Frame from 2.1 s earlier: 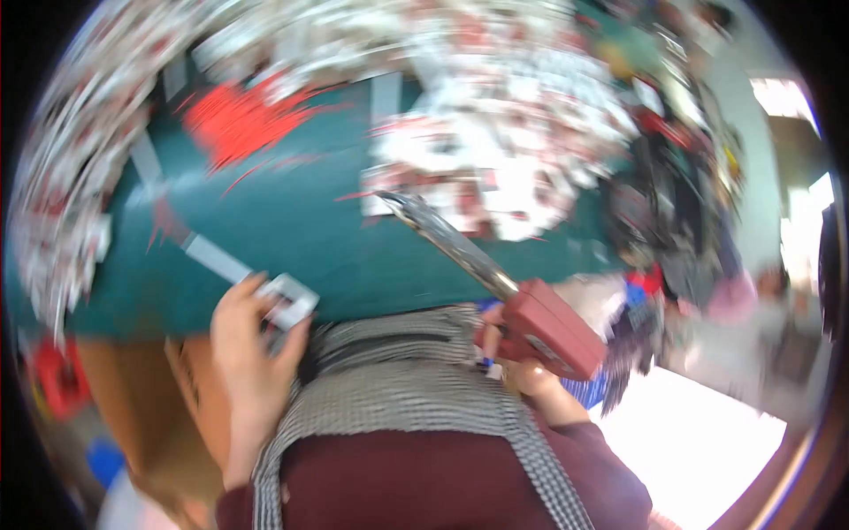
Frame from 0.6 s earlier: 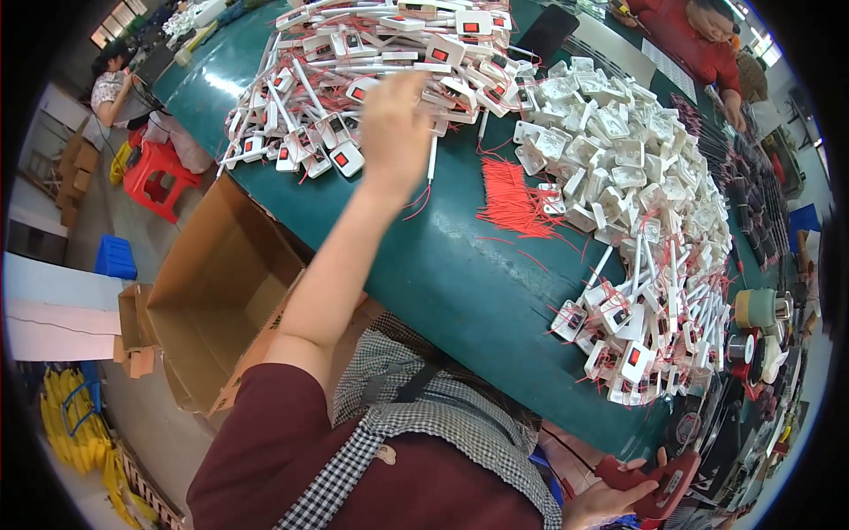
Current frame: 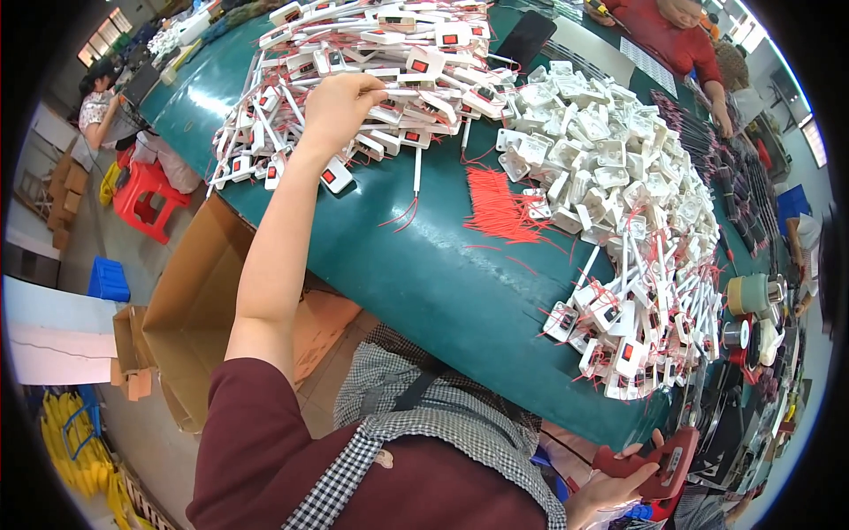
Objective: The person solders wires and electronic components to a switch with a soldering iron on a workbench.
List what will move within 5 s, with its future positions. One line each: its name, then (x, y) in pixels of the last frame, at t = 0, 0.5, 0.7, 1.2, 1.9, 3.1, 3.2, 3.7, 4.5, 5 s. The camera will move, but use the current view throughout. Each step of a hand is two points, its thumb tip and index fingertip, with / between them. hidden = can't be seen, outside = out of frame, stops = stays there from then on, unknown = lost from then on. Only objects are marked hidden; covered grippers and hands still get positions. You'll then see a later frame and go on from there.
red soldering gun: (666, 461) (664, 464) (666, 462) (668, 463) (609, 443) (563, 434) (564, 434) (574, 433) (624, 444) (596, 438)
white switch housing with stem: (438, 103) (469, 159) (450, 326) (458, 347) (454, 347) (451, 340) stops
short red wire: (523, 264) (523, 264) (523, 264) (523, 264) (523, 264) (523, 264) (523, 264) (523, 264) (528, 270) (434, 342)
left hand: (378, 91)/(374, 83) (382, 115)/(369, 131) (410, 238)/(403, 237) (445, 358)/(452, 351) (446, 343)/(451, 337) (442, 350)/(436, 347) (442, 350)/(437, 347) (442, 351)/(437, 345) (520, 262)/(519, 253) (432, 343)/(432, 336)
right hand: (658, 460)/(672, 445) (654, 466)/(667, 445) (662, 468)/(669, 444) (658, 473)/(662, 438) (586, 473)/(586, 421) (535, 468)/(547, 413) (535, 467)/(547, 414) (540, 468)/(553, 413) (602, 468)/(626, 415) (580, 470)/(556, 427)

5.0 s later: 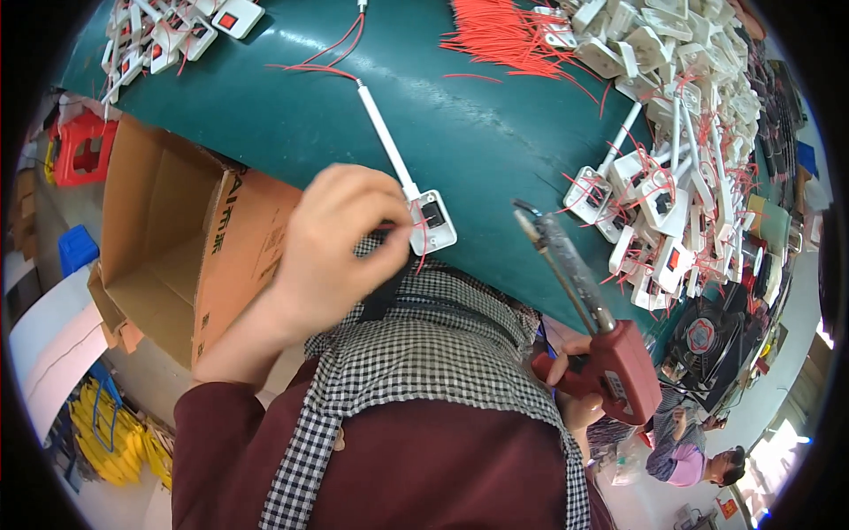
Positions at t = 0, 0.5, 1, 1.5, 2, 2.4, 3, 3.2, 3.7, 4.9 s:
red soldering gun: (621, 364) (583, 359) (582, 356) (594, 356) (670, 390) (678, 413) (677, 381) stops
white switch housing with stem: (430, 223) (430, 222) (433, 222) (434, 224) (466, 221) hidden hidden hidden hidden hidden
white switch housing with stem: hidden hidden hidden hidden outside outside outside outside outside (424, 201)
left hand: (402, 225)/(401, 216) (413, 235)/(406, 232) (415, 237)/(408, 234) (414, 241)/(407, 237) (459, 238)/(497, 188) (641, 159)/(692, 102) (369, 6)/outside (361, 2)/outside outside (399, 168)/(422, 154)
right hand: (604, 415)/(569, 331) (556, 406)/(560, 321) (541, 394)/(555, 324) (565, 406)/(561, 317) (646, 412)/(656, 343) (671, 424)/(683, 374) (661, 397)/(670, 346) (663, 399)/(672, 350) (658, 402)/(667, 352) (660, 405)/(657, 344)

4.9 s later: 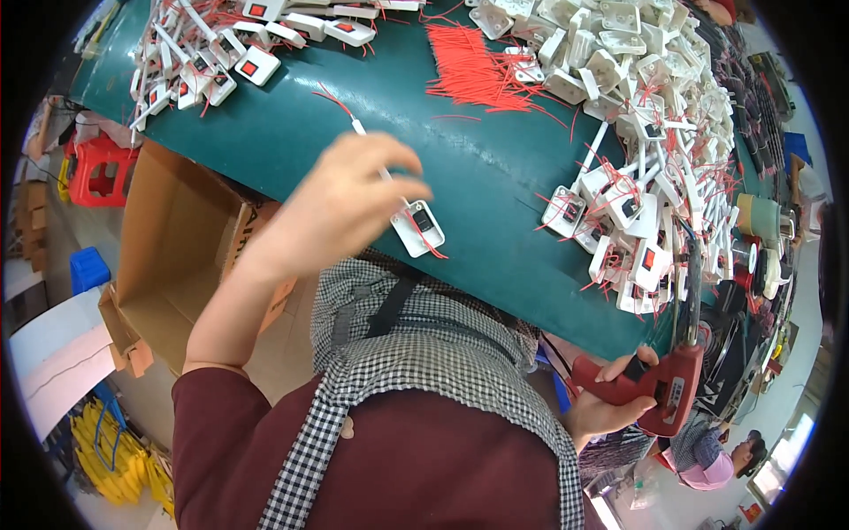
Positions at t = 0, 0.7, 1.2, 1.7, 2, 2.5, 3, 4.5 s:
red soldering gun: (671, 384) (649, 386) (581, 355) (575, 351) (573, 349) (574, 351) (570, 351) (616, 359)
short red wire: (458, 117) (458, 117) (458, 117) (458, 117) (458, 117) (458, 117) (458, 117) (452, 135)
left hand: (396, 201)/(414, 188) (416, 259)/(421, 248) (415, 239)/(408, 234) (417, 242)/(410, 237) (417, 241)/(409, 237) (417, 243)/(410, 239) (418, 244)/(412, 239) (436, 144)/(434, 136)
right hand: (656, 403)/(649, 348) (623, 417)/(644, 347) (558, 400)/(554, 323) (542, 394)/(551, 317) (538, 394)/(550, 317) (542, 393)/(551, 319) (536, 394)/(550, 323) (602, 395)/(577, 331)

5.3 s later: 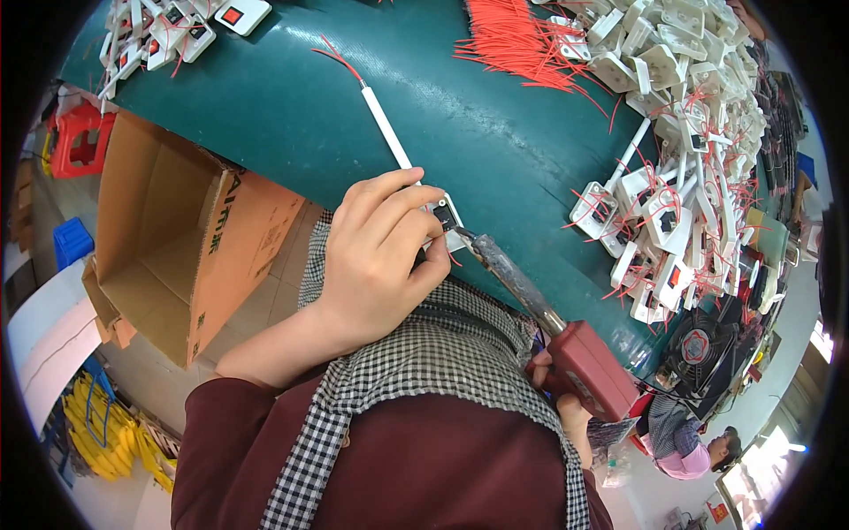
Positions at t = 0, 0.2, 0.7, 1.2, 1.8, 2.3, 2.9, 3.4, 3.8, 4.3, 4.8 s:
red soldering gun: (586, 364) (584, 362) (586, 362) (614, 381) (639, 478) (656, 461) (676, 454) (677, 437) (676, 435) (683, 433) (662, 439)
white switch housing with stem: (446, 220) (445, 220) (447, 221) (450, 220) (424, 209) (568, 208) (735, 196) hidden hidden hidden hidden
white switch housing with stem: hidden hidden hidden hidden hidden hidden hidden hidden outside (463, 225) (459, 250)
left hand: (425, 236)/(429, 233) (425, 235)/(430, 233) (426, 236)/(430, 236) (430, 232)/(432, 225) (409, 230)/(437, 163) (544, 222)/(611, 205) (705, 238)/(756, 238) outside outside (414, 182)/(445, 172) (450, 275)/(459, 266)
right hand: (552, 409)/(564, 328) (552, 406)/(560, 329) (559, 407)/(560, 324) (587, 420)/(579, 339) (646, 463)/(654, 455) (660, 454)/(667, 453) (677, 447)/(686, 442) (680, 434)/(691, 419) (677, 431)/(689, 413) (682, 441)/(695, 415) (639, 445)/(654, 405)

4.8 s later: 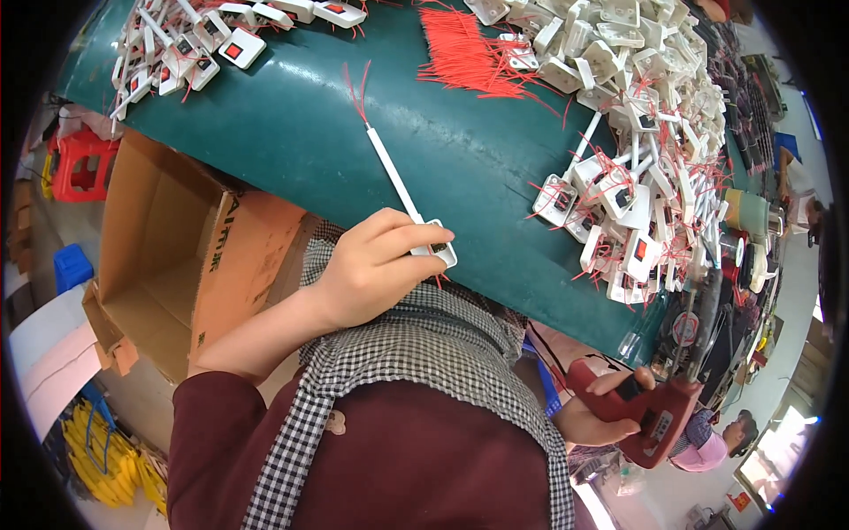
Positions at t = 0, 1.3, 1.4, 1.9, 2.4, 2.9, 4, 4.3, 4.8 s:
red soldering gun: (661, 417) (573, 362) (571, 362) (579, 361) (591, 358) (593, 361) (598, 360) (597, 363) (577, 365)
white switch housing with stem: (435, 246) (433, 249) (433, 250) (434, 250) (431, 250) (417, 256) (411, 254) (411, 254) (419, 256)
short red wire: hidden hidden hidden hidden hidden hidden (462, 81) (418, 94) (399, 260)
left hand: (428, 268)/(435, 257) (417, 262)/(406, 257) unknown
right hand: (637, 426)/(647, 385) (535, 393)/(547, 338) (541, 395)/(548, 336) (553, 404)/(551, 331) (563, 401)/(562, 328) (569, 405)/(564, 329) (574, 402)/(571, 329) (567, 404)/(565, 330) (557, 405)/(544, 332)

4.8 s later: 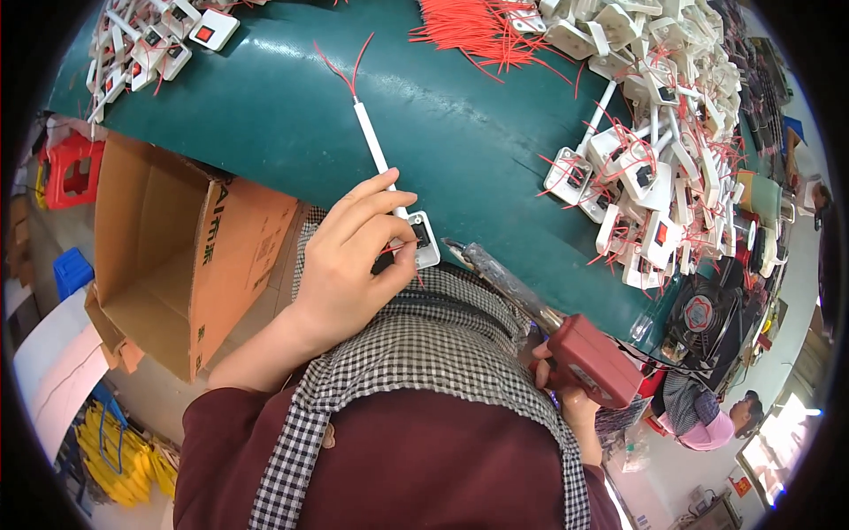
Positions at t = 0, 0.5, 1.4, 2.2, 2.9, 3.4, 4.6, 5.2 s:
red soldering gun: (590, 356) (579, 352) (577, 352) (582, 351) (622, 349) (686, 384) (673, 415) (667, 435)
white switch housing with stem: (418, 241) (418, 240) (419, 243) (415, 243) (412, 244) (392, 239) hidden hidden
white switch housing with stem: (568, 175) (568, 175) (568, 175) (568, 175) (568, 175) (568, 175) (650, 210) (672, 159)
short red wire: (395, 248) (394, 267) (393, 267) hidden hidden hidden hidden hidden
left hand: (401, 244)/(400, 239) (402, 253)/(396, 256) (397, 253)/(395, 259) unknown
right hand: (569, 402)/(555, 319) (551, 402)/(550, 324) (545, 397)/(549, 324) (548, 397)/(550, 319) (604, 399)/(580, 320) (670, 410)/(678, 346) (668, 424)/(676, 378) (654, 444)/(674, 411)

